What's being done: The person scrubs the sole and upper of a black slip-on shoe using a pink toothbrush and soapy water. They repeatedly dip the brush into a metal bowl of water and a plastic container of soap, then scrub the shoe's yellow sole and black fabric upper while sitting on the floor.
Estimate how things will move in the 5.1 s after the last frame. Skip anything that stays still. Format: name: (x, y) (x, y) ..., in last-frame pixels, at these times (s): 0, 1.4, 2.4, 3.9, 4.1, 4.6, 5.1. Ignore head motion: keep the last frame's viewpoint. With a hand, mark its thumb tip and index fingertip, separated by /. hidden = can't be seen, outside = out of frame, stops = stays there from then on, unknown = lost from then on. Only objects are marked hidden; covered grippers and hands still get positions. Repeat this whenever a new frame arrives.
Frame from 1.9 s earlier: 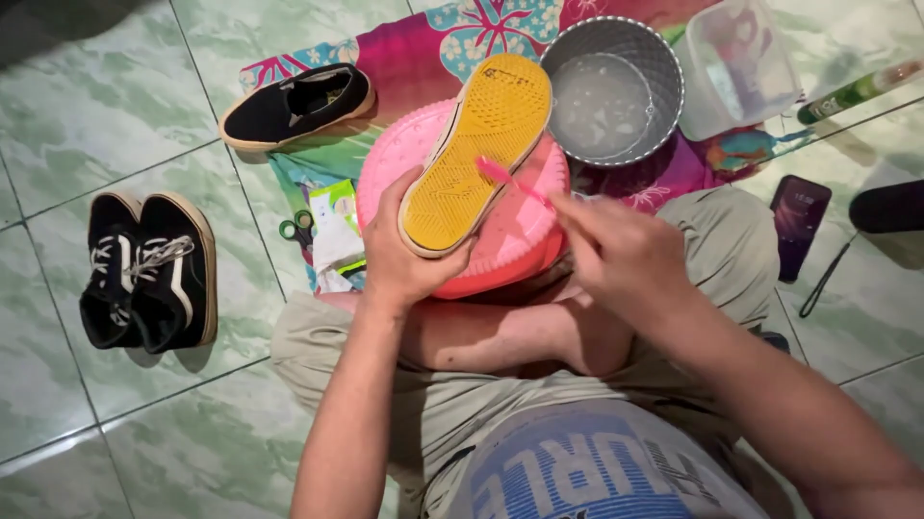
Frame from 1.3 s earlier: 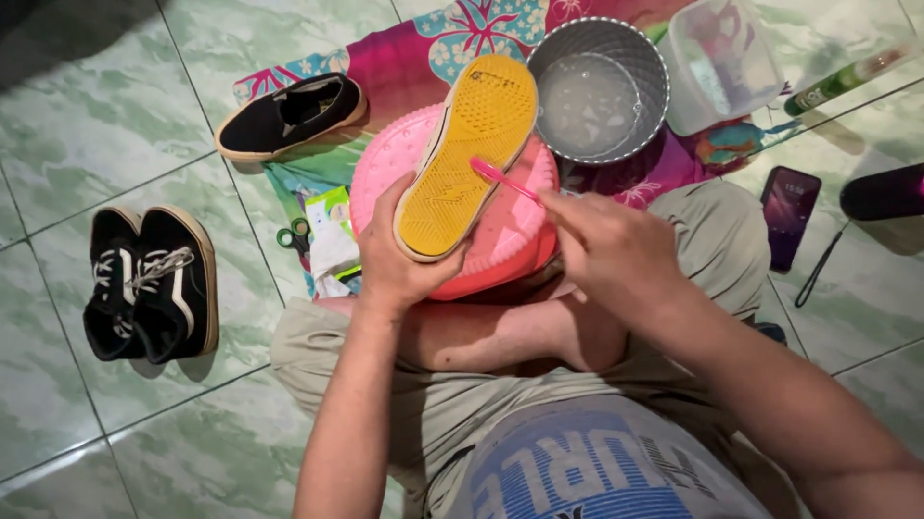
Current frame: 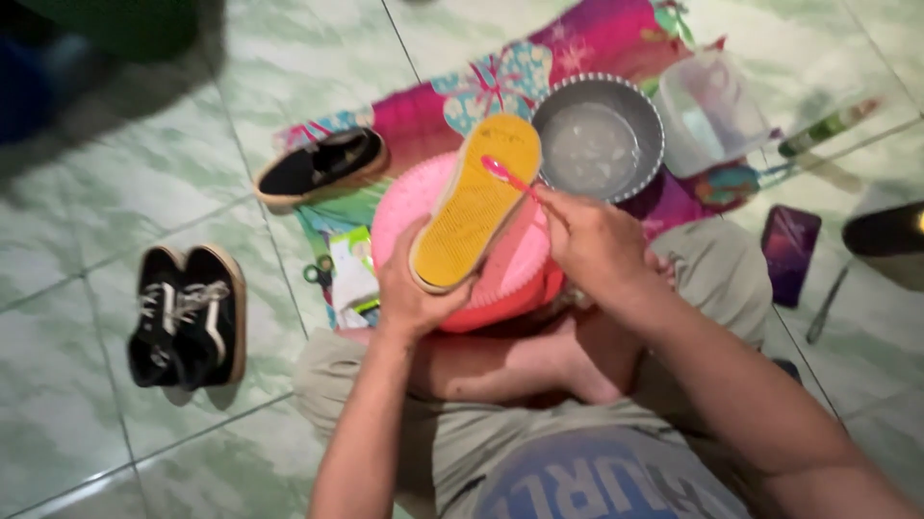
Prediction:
pink toothbrush: (520, 183) (548, 190) (513, 225) (477, 275) (454, 249) (444, 252) (458, 225)
right hand: (549, 209)/(532, 193) (575, 218)/(566, 202) (542, 253)/(529, 237) (517, 298)/(496, 285) (492, 270)/(470, 258) (478, 275)/(456, 261) (485, 248)/(470, 235)

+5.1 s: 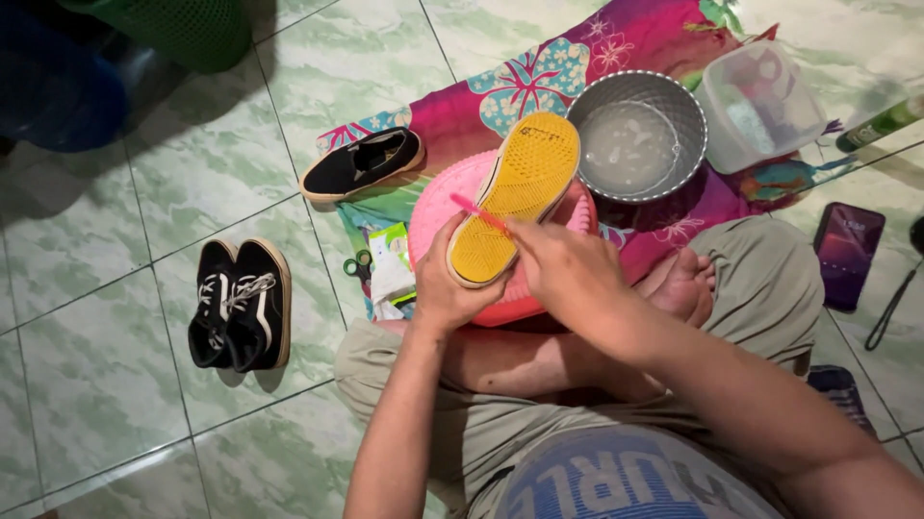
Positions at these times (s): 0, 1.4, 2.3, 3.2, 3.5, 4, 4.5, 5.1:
pink toothbrush: (492, 219) (503, 274) (495, 270) (521, 272) (505, 283) (523, 276) (671, 152) (674, 160)
right hand: (518, 241)/(504, 229) (541, 302)/(520, 283) (534, 293)/(512, 278) (568, 293)/(544, 279) (545, 298)/(527, 288) (556, 267)/(549, 264) (682, 175)/(682, 163) (692, 183)/(688, 175)

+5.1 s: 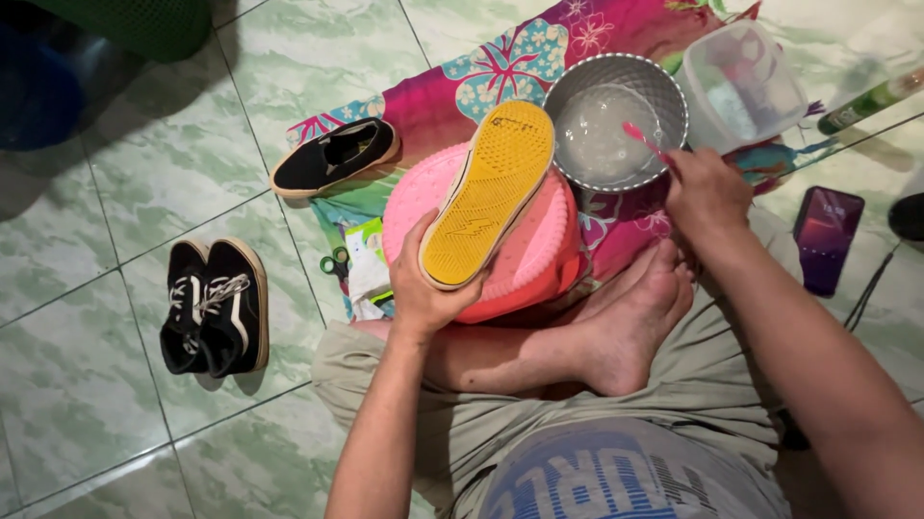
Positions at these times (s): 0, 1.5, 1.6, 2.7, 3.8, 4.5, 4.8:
pink toothbrush: (654, 147) (518, 212) (500, 237) (457, 279) (443, 210) (526, 259) (477, 287)
left hand: (484, 275)/(431, 211) (488, 275)/(433, 208) (488, 273)/(433, 208) (487, 273)/(433, 207) (494, 271)/(449, 207) (491, 275)/(436, 211) (487, 290)/(441, 209)
right hand: (673, 171)/(669, 163) (543, 207)/(536, 204) (521, 225)/(514, 224) (477, 262)/(471, 260) (468, 262)/(476, 244) (562, 277)/(540, 268) (523, 290)/(503, 297)

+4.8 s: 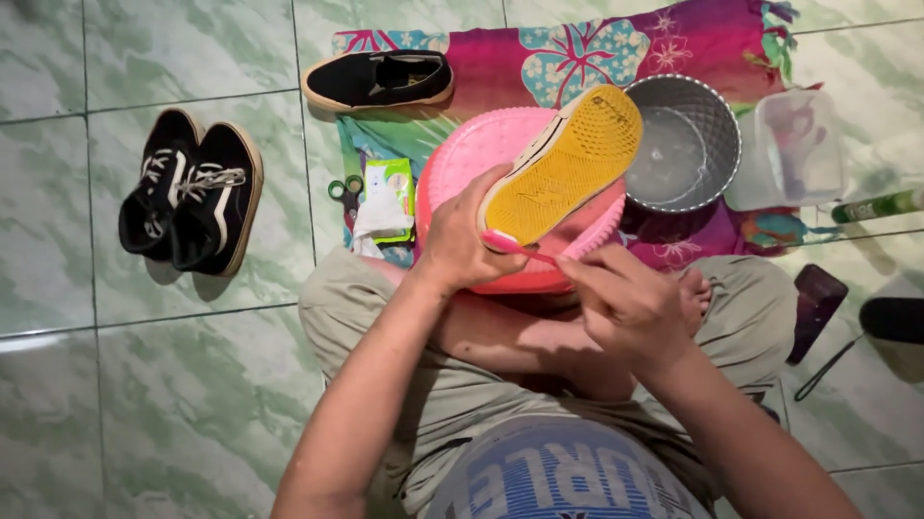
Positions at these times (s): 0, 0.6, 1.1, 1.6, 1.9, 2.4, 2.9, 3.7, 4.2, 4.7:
pink toothbrush: (530, 254) (520, 241) (576, 188) (602, 162) (542, 223) (612, 165) (652, 182) (606, 184) (598, 176) (575, 181)
left hand: (522, 263)/(506, 166) (525, 260)/(509, 165) (532, 250)/(509, 163) stops
right hand: (577, 270)/(556, 271) (558, 255)/(541, 258) (601, 214)/(594, 203) (631, 189)/(620, 178) (577, 248)/(556, 240) (646, 197)/(631, 190) (662, 202)/(658, 198) (623, 228)/(610, 201) (609, 219)/(598, 201) (592, 235)/(577, 207)

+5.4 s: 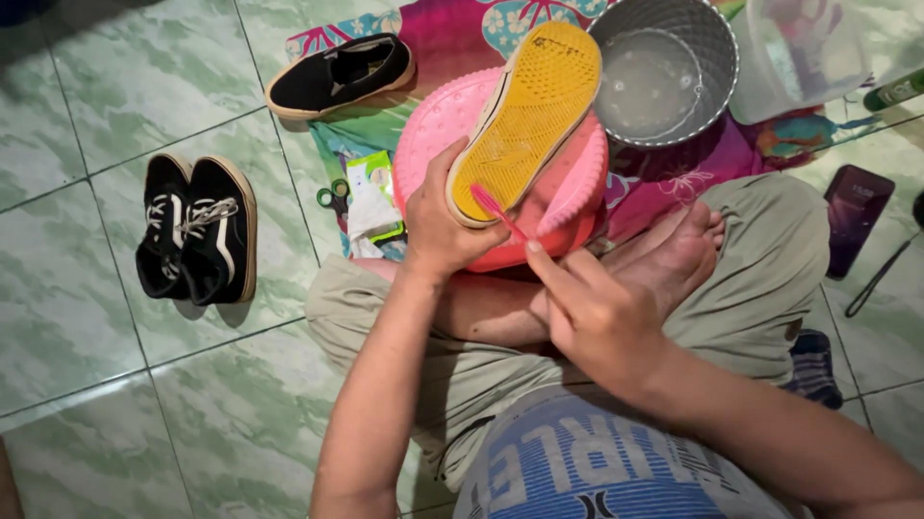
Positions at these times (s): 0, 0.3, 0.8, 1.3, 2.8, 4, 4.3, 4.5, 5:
pink toothbrush: (510, 225) (500, 204) (496, 219) (485, 235) (554, 177) (553, 122) (569, 137) (567, 129) (589, 135)
right hand: (558, 282)/(528, 257) (542, 256)/(513, 237) (544, 268)/(514, 250) (541, 284)/(508, 258) (619, 210)/(580, 173) (589, 180)/(559, 129) (605, 201)/(576, 158) (598, 193)/(575, 142) (621, 199)/(600, 147)

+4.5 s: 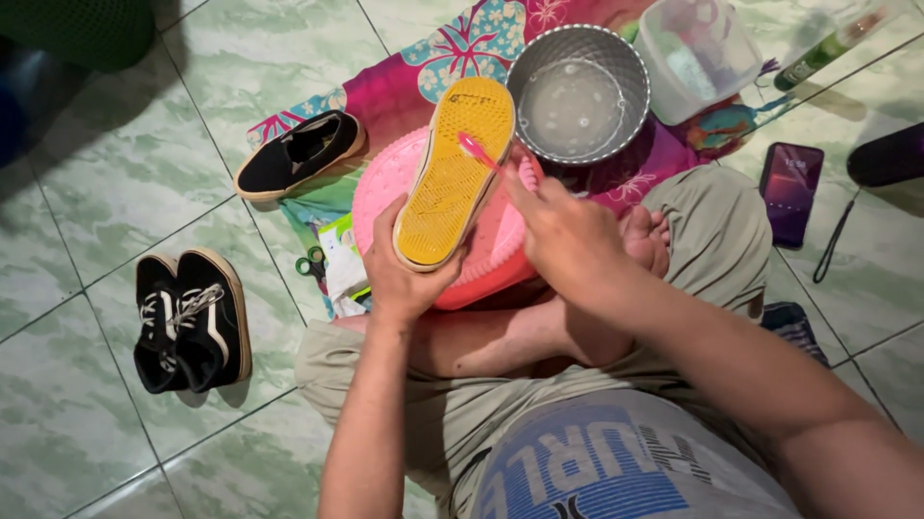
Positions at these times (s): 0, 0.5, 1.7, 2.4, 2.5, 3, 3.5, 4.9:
pink toothbrush: (494, 166) (514, 167) (516, 109) (509, 124) (513, 107) (483, 124) (483, 131) (473, 158)
right hand: (535, 216)/(504, 175) (556, 218)/(526, 176) (531, 149)/(508, 128) (543, 162)/(515, 148) (534, 153)/(511, 137) (508, 159)/(489, 149) (518, 170)/(487, 151) (513, 202)/(485, 173)

